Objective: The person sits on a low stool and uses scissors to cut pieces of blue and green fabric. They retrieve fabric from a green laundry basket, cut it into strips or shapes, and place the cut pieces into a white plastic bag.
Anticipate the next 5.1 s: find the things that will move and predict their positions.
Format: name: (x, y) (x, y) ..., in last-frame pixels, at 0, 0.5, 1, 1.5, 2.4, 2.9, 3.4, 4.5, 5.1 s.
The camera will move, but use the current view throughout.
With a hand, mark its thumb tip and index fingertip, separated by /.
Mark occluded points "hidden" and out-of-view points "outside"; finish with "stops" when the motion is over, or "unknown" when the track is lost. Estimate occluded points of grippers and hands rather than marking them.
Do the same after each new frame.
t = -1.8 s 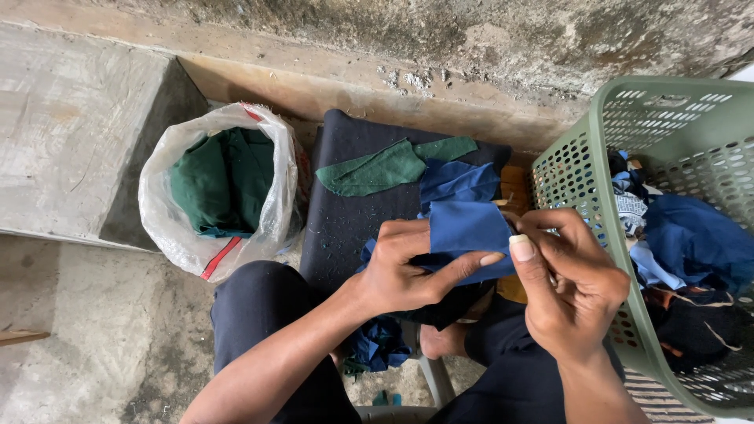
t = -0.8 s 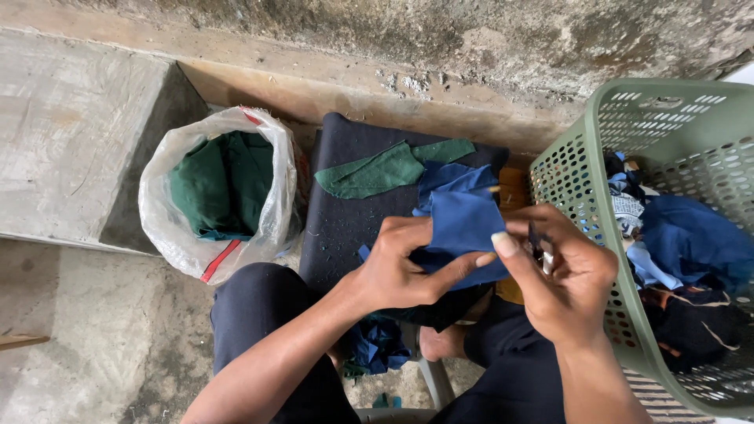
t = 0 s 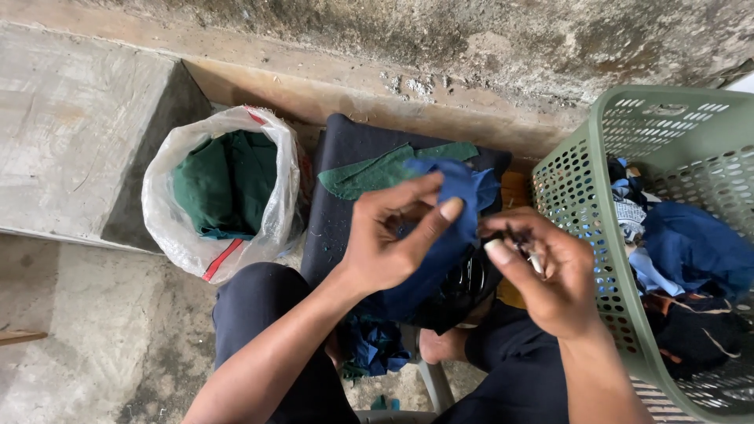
blue fabric piece: (445, 236) (481, 245) (470, 251) (461, 248) (467, 255) stops
small thread snips: (525, 251) (550, 226) (555, 227) (536, 253) (545, 266) stops
left hand: (456, 211)/(465, 188) (476, 249)/(499, 200) (482, 253)/(505, 222) (471, 253)/(491, 212) (478, 265)/(499, 231) stops
right hand: (492, 249)/(489, 229) (496, 230)/(500, 227) (500, 219)/(513, 212) (518, 245)/(509, 272) (504, 247)/(519, 286) (504, 247)/(521, 286) (505, 247)/(515, 285) (506, 245)/(521, 286) (501, 248)/(514, 286)

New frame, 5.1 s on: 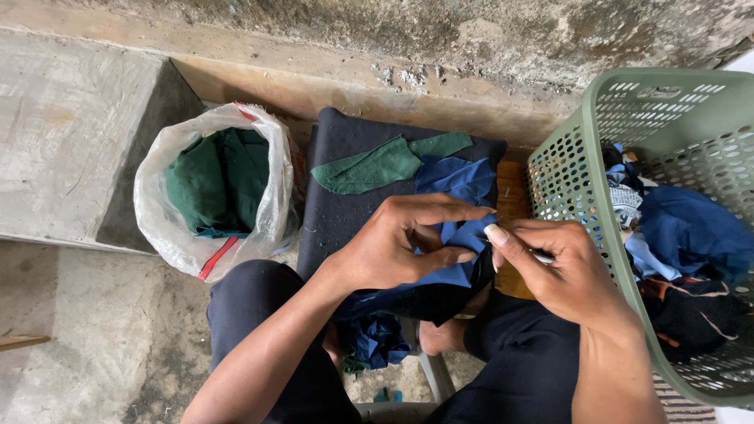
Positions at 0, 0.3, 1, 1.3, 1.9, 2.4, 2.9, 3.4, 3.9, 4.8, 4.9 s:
blue fabric piece: (457, 245) (458, 245) (458, 246) (457, 247) (454, 247) (447, 249) (406, 272) (433, 235) (443, 244) (448, 232) (452, 236)
small thread snips: (533, 252) (534, 252) (531, 252) (529, 253) (524, 250) (534, 243) (541, 236) (501, 234) (499, 223) (537, 227) (518, 226)
left hand: (472, 257)/(489, 215) (472, 257)/(492, 213) (472, 260)/(491, 217) (472, 261)/(490, 215) (471, 259)/(493, 213) (466, 255)/(487, 203) (449, 233)/(464, 166) (447, 238)/(465, 149) (460, 267)/(475, 173) (463, 216)/(471, 211) (464, 218)/(470, 212)
right hand: (490, 238)/(505, 276) (491, 234)/(503, 273) (488, 237)/(501, 271) (486, 237)/(501, 270) (482, 235)/(490, 269) (497, 241)/(491, 244) (491, 233)/(502, 250) (462, 234)/(455, 223) (463, 252)/(449, 234) (475, 229)/(485, 213) (498, 233)/(491, 213)

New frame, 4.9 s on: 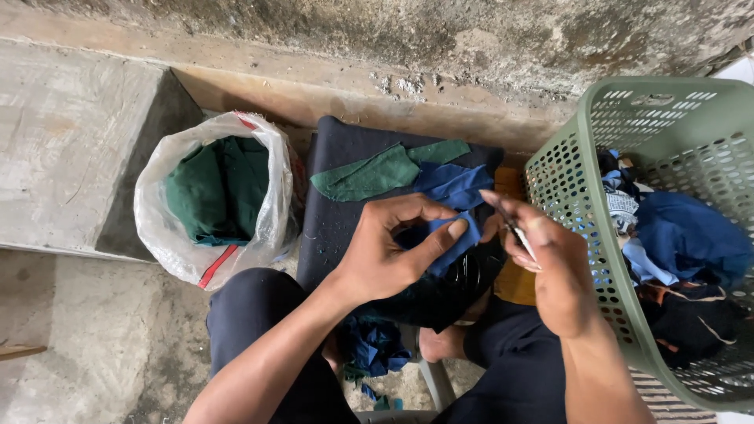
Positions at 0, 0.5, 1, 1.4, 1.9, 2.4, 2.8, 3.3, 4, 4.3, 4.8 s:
blue fabric piece: (451, 243) (450, 255) (451, 257) (452, 257) (450, 251) (449, 254) (442, 259) (430, 265) stops
small thread snips: (516, 232) (483, 230) (484, 231) (485, 231) (514, 247) (534, 243) (535, 248) (537, 264) (529, 269) stops
left hand: (463, 224)/(469, 219) (468, 233)/(473, 231) (470, 234)/(475, 232) (470, 234)/(477, 232) (472, 227)/(475, 226) (470, 227)/(470, 227) (477, 255)/(472, 248) (465, 246)/(470, 241) (465, 251)/(476, 246) stops
right hand: (497, 239)/(490, 220) (493, 244)/(471, 234) (488, 241)/(467, 234) (490, 239)/(468, 237) (480, 248)/(470, 218) (477, 235)/(486, 232) (476, 244)/(485, 236) (512, 249)/(483, 242) (497, 253)/(485, 266) (496, 251)/(483, 264) (495, 248)/(489, 270)

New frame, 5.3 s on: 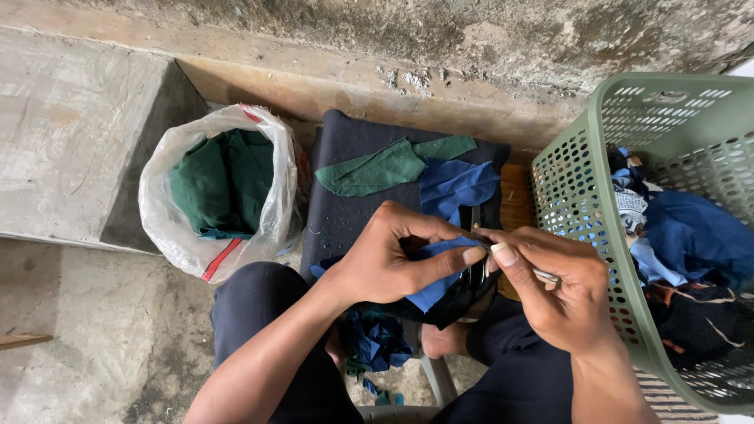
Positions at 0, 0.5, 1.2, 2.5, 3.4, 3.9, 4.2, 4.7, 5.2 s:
blue fabric piece: (438, 271) (438, 271) (438, 271) (440, 268) (450, 248) (468, 270) (441, 224) (422, 206) (434, 222)
small thread snips: (535, 270) (535, 271) (542, 266) (533, 267) (520, 245) (642, 175) (656, 167) (591, 181) (581, 167)
left hand: (477, 255)/(482, 256) (476, 257)/(480, 260) (474, 251)/(460, 268) (474, 251)/(461, 267) (472, 248)/(443, 261) (421, 304)/(384, 279) (409, 245)/(400, 257) (377, 155)/(391, 151) (449, 245)/(448, 219)
right hand: (497, 251)/(481, 246) (496, 253)/(483, 245) (511, 241)/(497, 268) (497, 246)/(485, 254) (476, 225)/(479, 227) (622, 154)/(621, 168) (637, 149)/(634, 170) (567, 173)/(572, 191) (550, 172)/(547, 177)

